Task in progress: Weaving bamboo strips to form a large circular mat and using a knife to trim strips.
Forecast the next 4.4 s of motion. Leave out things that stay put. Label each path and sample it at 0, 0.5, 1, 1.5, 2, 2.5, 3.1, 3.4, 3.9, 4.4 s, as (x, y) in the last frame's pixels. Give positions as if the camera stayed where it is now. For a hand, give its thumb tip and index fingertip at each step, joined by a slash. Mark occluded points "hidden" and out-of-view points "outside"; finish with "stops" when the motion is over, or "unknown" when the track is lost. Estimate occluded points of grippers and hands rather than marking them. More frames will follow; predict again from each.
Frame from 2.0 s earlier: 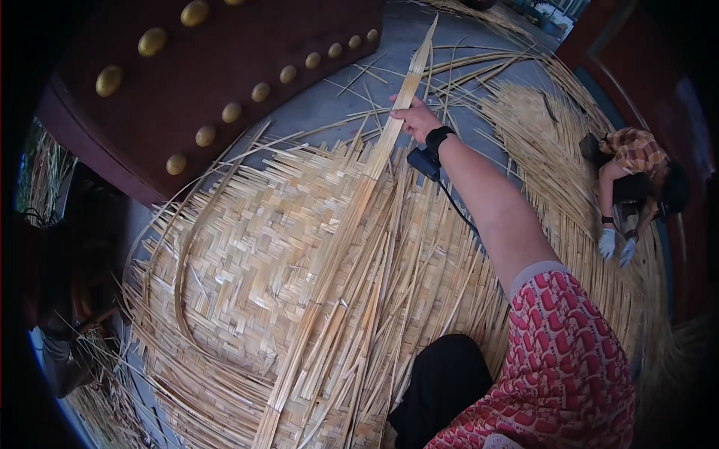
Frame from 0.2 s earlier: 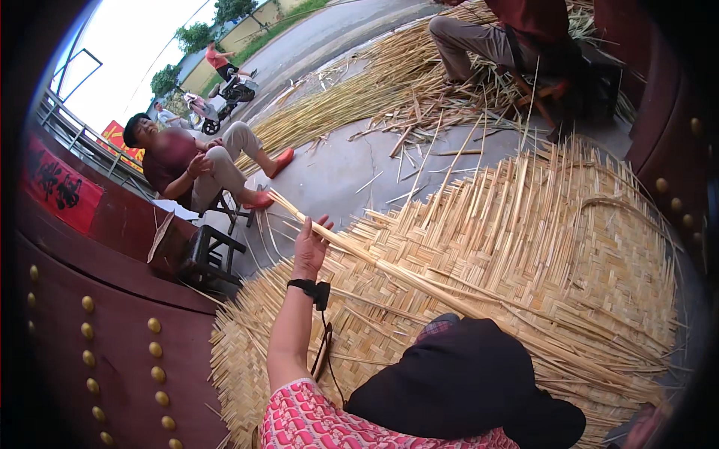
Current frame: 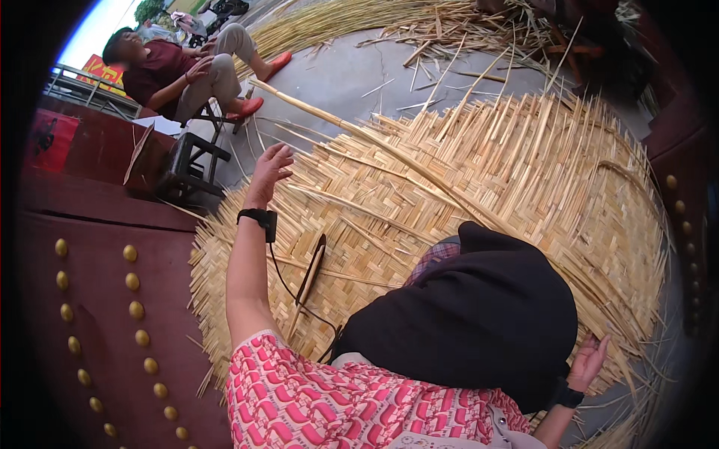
dark-bladed knife: (311, 269) (322, 264) (425, 293) (571, 323) (608, 349) (565, 325) (549, 289) (529, 288) (533, 329) (486, 239)
long flat bamboo strip: hidden hidden hidden hidden hidden (552, 312) (563, 294) (592, 256) (476, 298) (458, 277)
left hand: (286, 150)/(288, 147) (332, 264)/(323, 257) (379, 250)/(379, 242) (567, 259)/(565, 256) (536, 298)/(539, 297) (531, 294)/(542, 293) (538, 280)/(542, 279) (553, 247)/(545, 249) (396, 215)/(396, 209) (397, 221)/(403, 216)
right hand: (610, 336)/(605, 327) (558, 286)/(551, 280) (492, 281)/(491, 272) (535, 298)/(540, 301) (549, 361)/(557, 342) (508, 342)/(514, 318) (518, 299)/(519, 285) (513, 303)/(519, 286) (515, 350)/(526, 337) (487, 257)/(491, 248)

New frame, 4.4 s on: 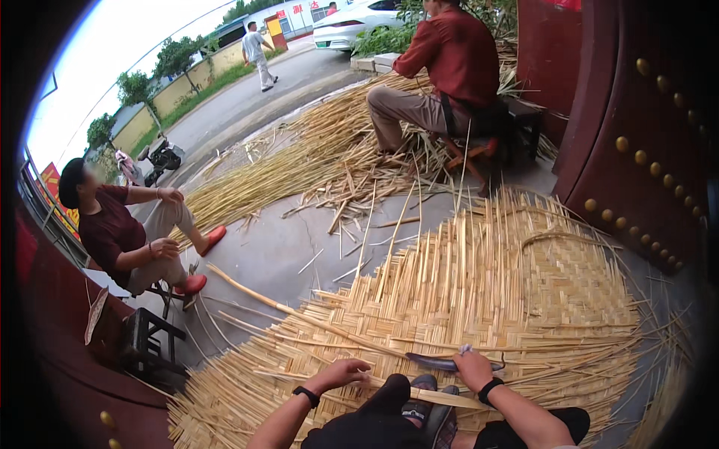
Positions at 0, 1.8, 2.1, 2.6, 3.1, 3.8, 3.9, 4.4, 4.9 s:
dark-bladed knife: (452, 363) (559, 370) (592, 366) (580, 332) (538, 331) (499, 340) (497, 336) (466, 292) (450, 311)
long wide bamboo strip: (404, 355) (493, 283) (474, 301) (479, 278) (461, 294) (455, 273) (451, 269) (460, 275) (446, 282)
long flat bamboo strip: (438, 397) hidden hidden (518, 429) stops
left hand: (365, 373)/(368, 366) (484, 281)/(488, 262) (452, 299)/(460, 268) (469, 275)/(463, 251) (447, 286)/(447, 274) (458, 278)/(455, 251) (456, 277)/(452, 249) (471, 289)/(467, 269) (477, 294)/(474, 275)
right hand: (457, 371)/(459, 363) (556, 401)/(560, 385) (600, 386)/(606, 370) (590, 350)/(591, 334) (534, 367)/(539, 339) (526, 376)/(517, 352) (526, 373)/(514, 348) (483, 343)/(486, 313) (464, 378)/(477, 361)

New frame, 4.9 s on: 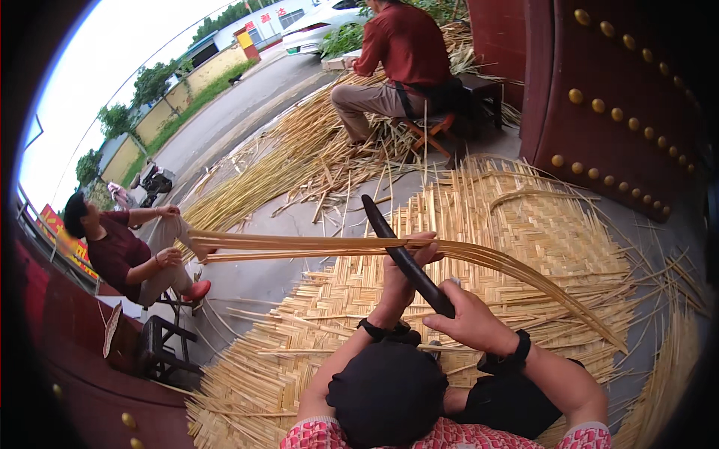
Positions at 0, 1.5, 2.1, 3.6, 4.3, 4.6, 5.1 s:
dark-bladed knife: (407, 260) (450, 299) (492, 292) (478, 394) (502, 380) (508, 376) (520, 367)
long wide bamboo strip: (416, 246) (437, 246) (424, 262) (405, 294) (352, 296) stops
left hand: (433, 246)/(431, 232) (422, 251)/(417, 222) (402, 244)/(407, 238) (334, 305)/(337, 309) outside/(475, 438) outside/(476, 443) outside
right hand: (427, 319)/(442, 306) (467, 340)/(475, 332) (493, 318)/(501, 325) (497, 420)/(511, 408) (515, 406)/(516, 395) (514, 409)/(515, 399) (537, 378)/(535, 363)

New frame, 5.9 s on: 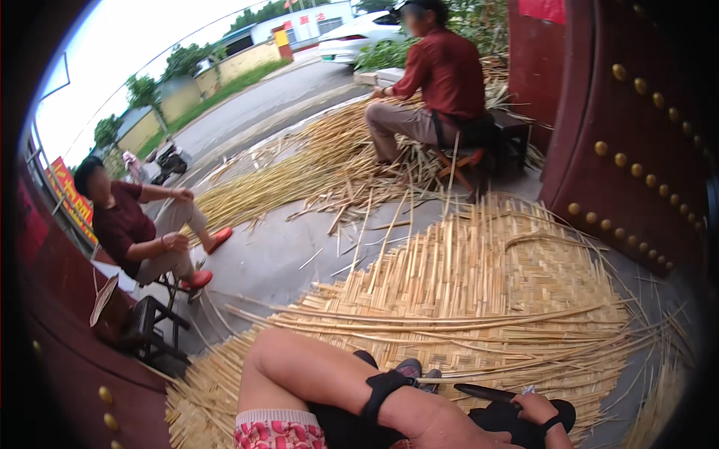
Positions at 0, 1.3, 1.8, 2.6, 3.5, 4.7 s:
long wide bamboo strip: (433, 331) (452, 312) (452, 324) (416, 305) (483, 318) (519, 263)
left hand: outside (469, 375)/(476, 374) (475, 383)/(478, 383) (415, 304)/(417, 302) (367, 284)/(372, 279) (488, 285)/(484, 283)
right hand: (518, 416)/(514, 404) (473, 327)/(474, 323) (476, 332)/(477, 328) (488, 336)/(489, 343) (505, 341)/(516, 328) (524, 303)/(520, 303)

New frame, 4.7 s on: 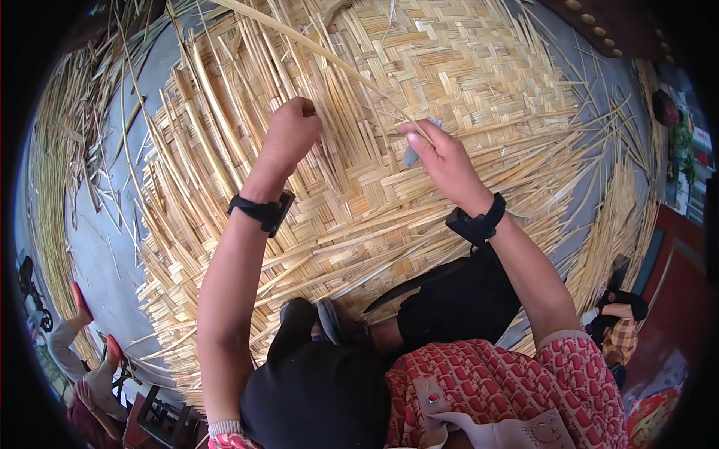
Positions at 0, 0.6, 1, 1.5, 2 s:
long wide bamboo strip: (365, 84) (401, 61) (408, 60) (343, 199) (294, 141)
left hand: (319, 117)/(310, 112) (227, 27)/(323, 20) (337, 58)/(350, 57) (254, 78)/(257, 78) (172, 193)/(167, 190)
right hand: (408, 138)/(400, 132) (392, 138)/(387, 122) (389, 127)/(385, 114) (390, 127)/(379, 107) (398, 137)/(386, 113)

